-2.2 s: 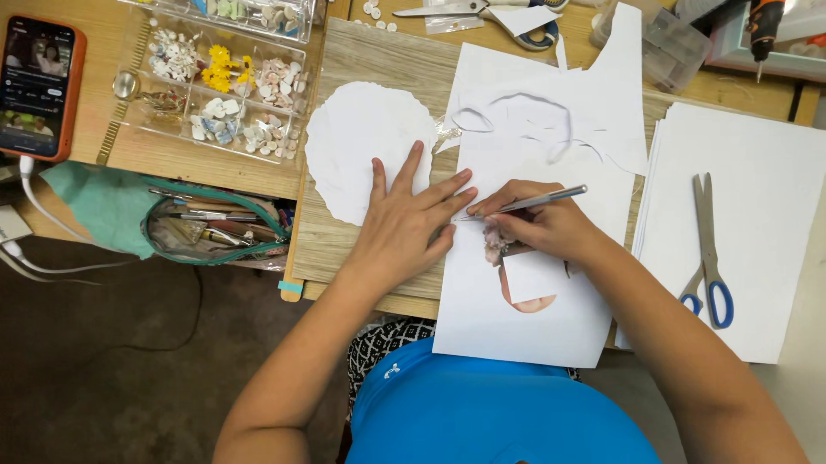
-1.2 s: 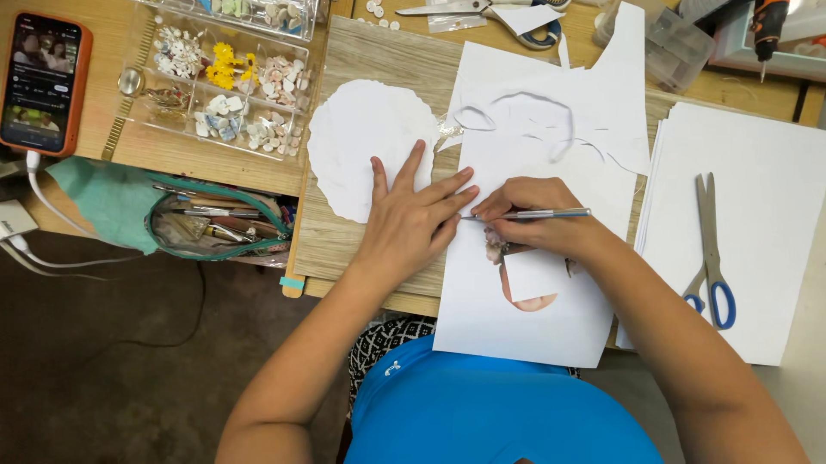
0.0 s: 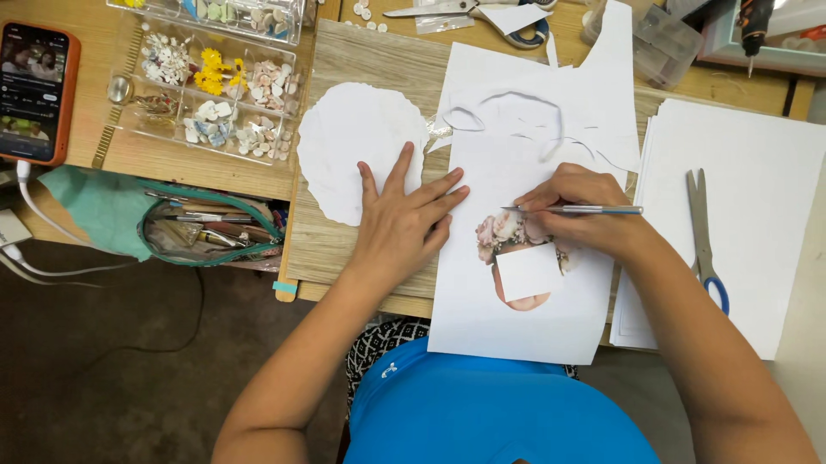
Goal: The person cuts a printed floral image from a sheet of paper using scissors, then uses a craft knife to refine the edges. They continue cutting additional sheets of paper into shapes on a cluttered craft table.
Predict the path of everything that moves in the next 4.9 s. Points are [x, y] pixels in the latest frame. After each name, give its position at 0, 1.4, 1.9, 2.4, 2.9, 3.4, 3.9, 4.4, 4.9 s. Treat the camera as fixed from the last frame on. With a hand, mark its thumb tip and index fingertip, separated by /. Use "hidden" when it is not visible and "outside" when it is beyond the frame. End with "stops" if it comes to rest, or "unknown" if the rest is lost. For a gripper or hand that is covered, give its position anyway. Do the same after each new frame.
silver craft knife: [574, 209] [605, 208] [601, 210] [603, 208] [599, 219] [602, 212] [601, 212] [602, 215] [607, 211]
left hand: [444, 216]/[465, 191] [505, 246]/[527, 220] [507, 246]/[529, 220] [506, 246]/[531, 219] [511, 247]/[532, 217] [500, 234]/[523, 208] [499, 231]/[523, 208] [495, 225]/[520, 206] [497, 223]/[522, 208]
right hand: [527, 211]/[529, 209] [555, 213]/[558, 202] [552, 214]/[556, 205] [555, 214]/[559, 205] [549, 217]/[553, 209] [553, 213]/[558, 205] [551, 212]/[556, 203] [554, 213]/[560, 207] [558, 213]/[563, 205]

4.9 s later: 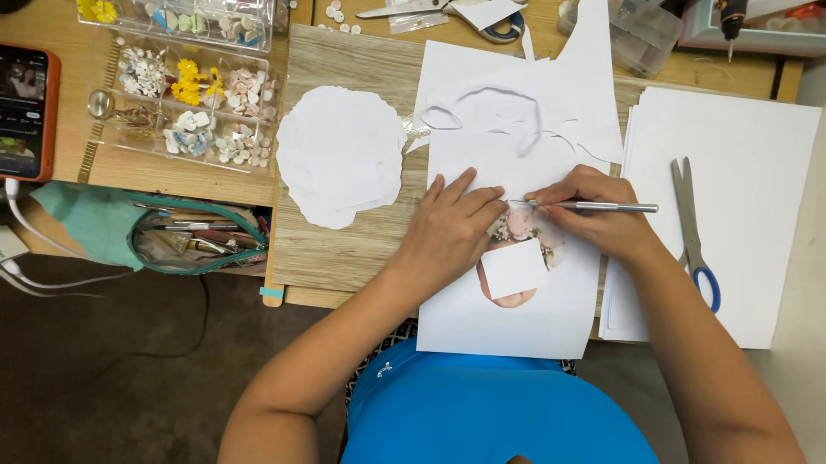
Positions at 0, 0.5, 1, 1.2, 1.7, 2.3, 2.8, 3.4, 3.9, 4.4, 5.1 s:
silver craft knife: [587, 205] [586, 213] [602, 207] [603, 208] [606, 216] [614, 212] [615, 221] [620, 220] [617, 228] [624, 231] [632, 231]
left hand: [478, 221]/[503, 205] [490, 213]/[503, 201] [499, 210]/[509, 202] [501, 213]/[513, 199] [500, 212]/[512, 197] [510, 220]/[522, 203] [514, 219]/[524, 204] [513, 221]/[527, 205] [519, 222]/[532, 201] [518, 221]/[531, 202] [528, 219]/[544, 194]
right hand: [539, 208]/[544, 201] [539, 210]/[543, 205] [552, 206]/[555, 200] [549, 207]/[552, 200] [552, 210]/[557, 204] [561, 210]/[565, 205] [559, 211]/[563, 208] [564, 212]/[568, 208] [555, 214]/[561, 215] [567, 217]/[571, 217] [567, 216]/[574, 215]

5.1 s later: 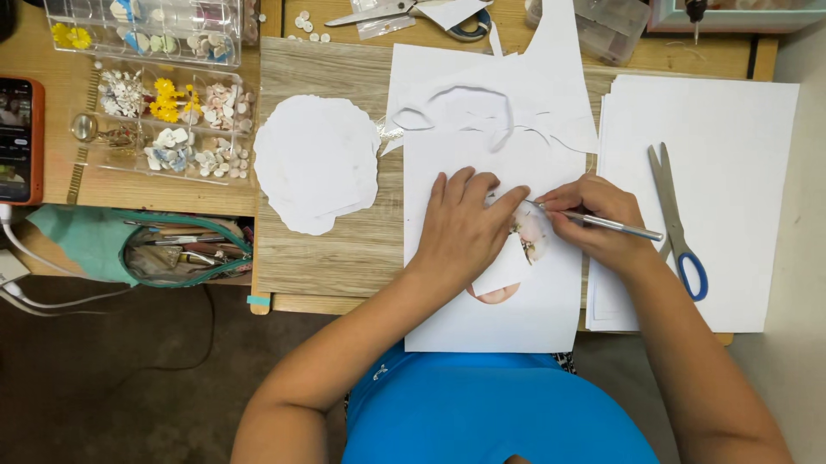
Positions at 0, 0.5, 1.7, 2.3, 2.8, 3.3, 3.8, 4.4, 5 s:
paper sheet with printed floral portrait: [503, 250] [501, 244] [496, 255] [491, 258] [478, 249] [453, 264] [440, 264] [446, 264] [466, 266]
silver craft knife: [596, 220] [635, 182] [694, 183] stops
left hand: [506, 214]/[520, 189] [504, 251]/[500, 209] [411, 309]/[407, 318] [451, 286]/[407, 217] [398, 381]/[417, 329] [411, 315]/[390, 299] [388, 315]/[374, 311] [391, 293]/[376, 296] [387, 286]/[383, 277]
right hand: [544, 209]/[550, 208] [614, 191]/[629, 210] [531, 293]/[527, 279] [502, 299]/[500, 281] [490, 301]/[484, 283] [464, 318]/[461, 298] [444, 337]/[435, 307] [443, 335]/[433, 303] [644, 289]/[653, 284]

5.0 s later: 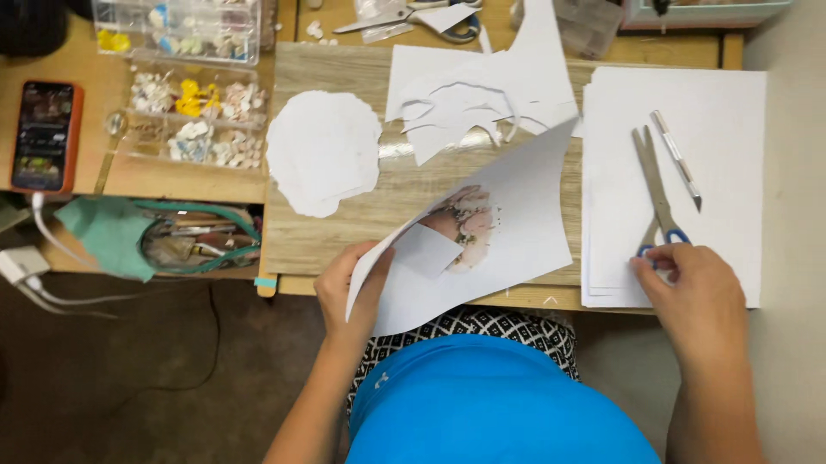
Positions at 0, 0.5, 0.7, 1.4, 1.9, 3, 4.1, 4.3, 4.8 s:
paper sheet with printed floral portrait: [465, 235] [490, 219] [471, 196] [480, 116] [491, 144] [505, 176] [505, 191] [502, 190] [494, 189]
blue-handled scissors: [662, 213] [662, 212] [662, 214] [592, 290] [549, 266] [555, 255] [561, 245] stops
left hand: [390, 254]/[386, 247] [404, 219]/[402, 211] [390, 201]/[381, 193] [399, 159]/[360, 137] [404, 185]/[384, 163] [424, 203]/[411, 200] [430, 209]/[415, 212] [428, 205]/[414, 212] [424, 203]/[406, 207]
right hand: [639, 263]/[648, 261] [653, 255]/[675, 249] [658, 259]/[676, 251] [624, 343]/[580, 327] [546, 322]/[541, 304] [545, 313]/[547, 299] [557, 300]/[556, 287] stops

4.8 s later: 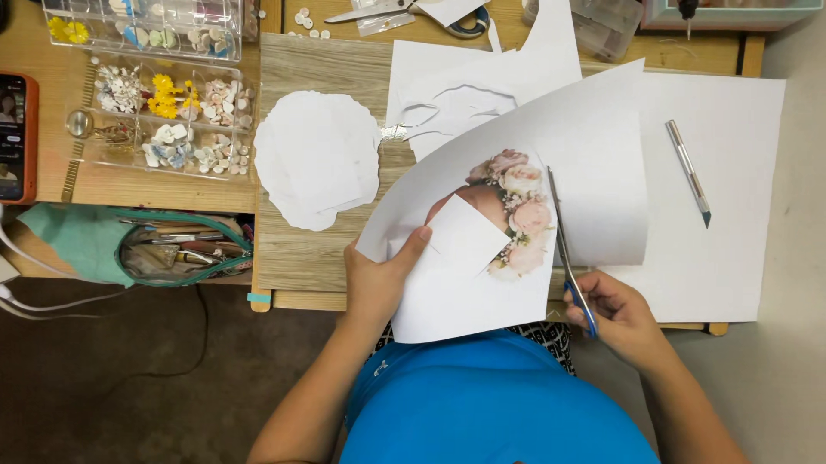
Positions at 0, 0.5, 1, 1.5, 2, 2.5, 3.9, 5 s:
paper sheet with printed floral portrait: [507, 210] [472, 249] [464, 258] [462, 256] [467, 223] [472, 223] [487, 260] [483, 265]
blue-handled scissors: [564, 255] [593, 250] [567, 192] [564, 188] [593, 164] [605, 198] [650, 248] [650, 248]
left hand: [432, 225]/[411, 224] [433, 236]/[411, 205] [429, 238]/[419, 220] [429, 237]/[418, 225] [423, 218]/[402, 192] [436, 218]/[413, 221] [483, 241]/[499, 178] [473, 245]/[470, 227]
right hand: [564, 311]/[566, 297] [608, 308]/[592, 286] [590, 251]/[582, 237] [592, 246]/[588, 238] [556, 240]/[560, 211] [586, 243]/[612, 222] [504, 232]/[507, 220] [500, 240]/[499, 222]

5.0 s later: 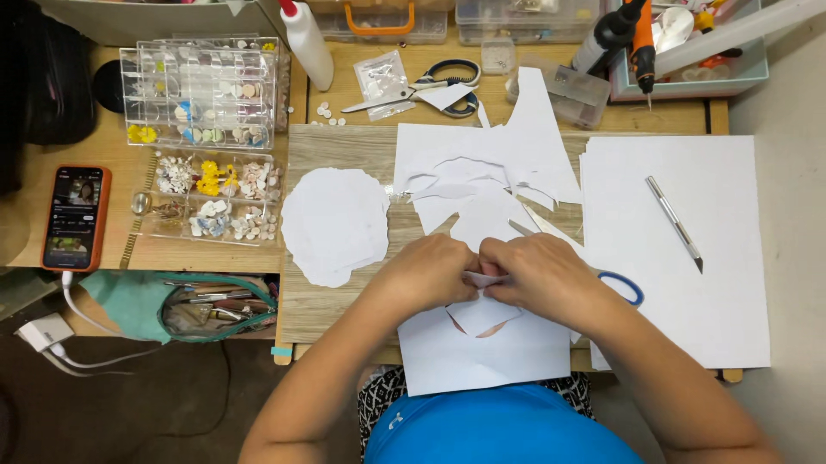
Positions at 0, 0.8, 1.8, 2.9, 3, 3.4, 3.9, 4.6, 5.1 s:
paper sheet with printed floral portrait: [483, 316] [481, 315] [453, 230] [462, 194] [465, 194] [475, 209] [489, 230] [489, 258] [469, 265]
blue-handled scissors: [600, 281] [600, 281] [578, 273] [517, 327] [516, 324] [516, 324] [522, 313] [526, 304] [526, 303]
left hand: [471, 298]/[469, 281] [475, 306]/[468, 283] [412, 239]/[407, 256] [427, 234]/[430, 244] [428, 235]/[430, 242] [440, 241]/[441, 256] [455, 262]/[458, 276] [466, 272]/[467, 291] [459, 269]/[457, 284]
right hand: [497, 292]/[495, 276] [493, 294]/[489, 267] [591, 311]/[610, 287] [526, 369]/[527, 351] [525, 367]/[528, 352] [531, 366]/[528, 353] [529, 355]/[528, 339] [549, 346]/[531, 331] [542, 349]/[541, 338]

